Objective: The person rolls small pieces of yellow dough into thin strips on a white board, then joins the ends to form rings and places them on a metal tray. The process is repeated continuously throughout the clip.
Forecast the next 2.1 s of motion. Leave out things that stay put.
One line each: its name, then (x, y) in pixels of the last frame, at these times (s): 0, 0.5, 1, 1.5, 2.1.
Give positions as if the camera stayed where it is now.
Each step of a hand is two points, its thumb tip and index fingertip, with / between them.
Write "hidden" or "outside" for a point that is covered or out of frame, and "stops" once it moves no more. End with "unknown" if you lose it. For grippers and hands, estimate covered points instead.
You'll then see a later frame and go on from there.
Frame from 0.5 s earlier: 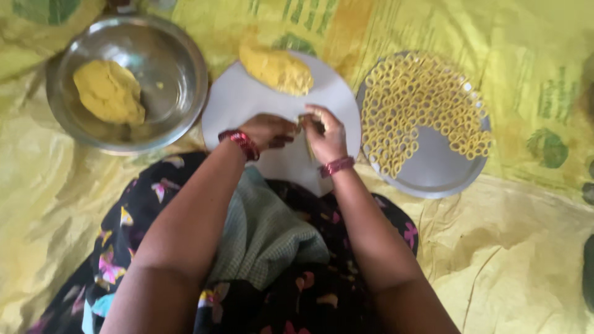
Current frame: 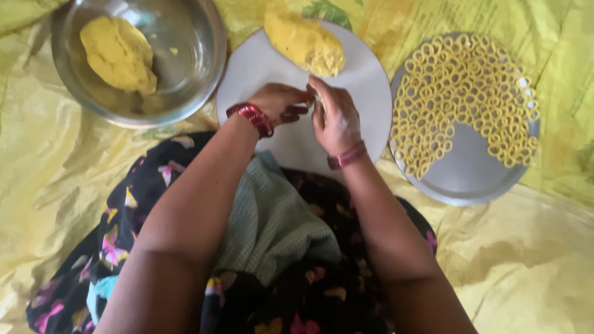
left hand: (311, 98)/(313, 102) (311, 90)/(316, 94) (307, 83)/(309, 90) (310, 82)/(313, 88) (310, 89)/(312, 94)
right hand: (319, 107)/(313, 81) (334, 90)/(335, 71) (331, 82)/(328, 69) (329, 84)/(327, 74) (335, 84)/(327, 79)

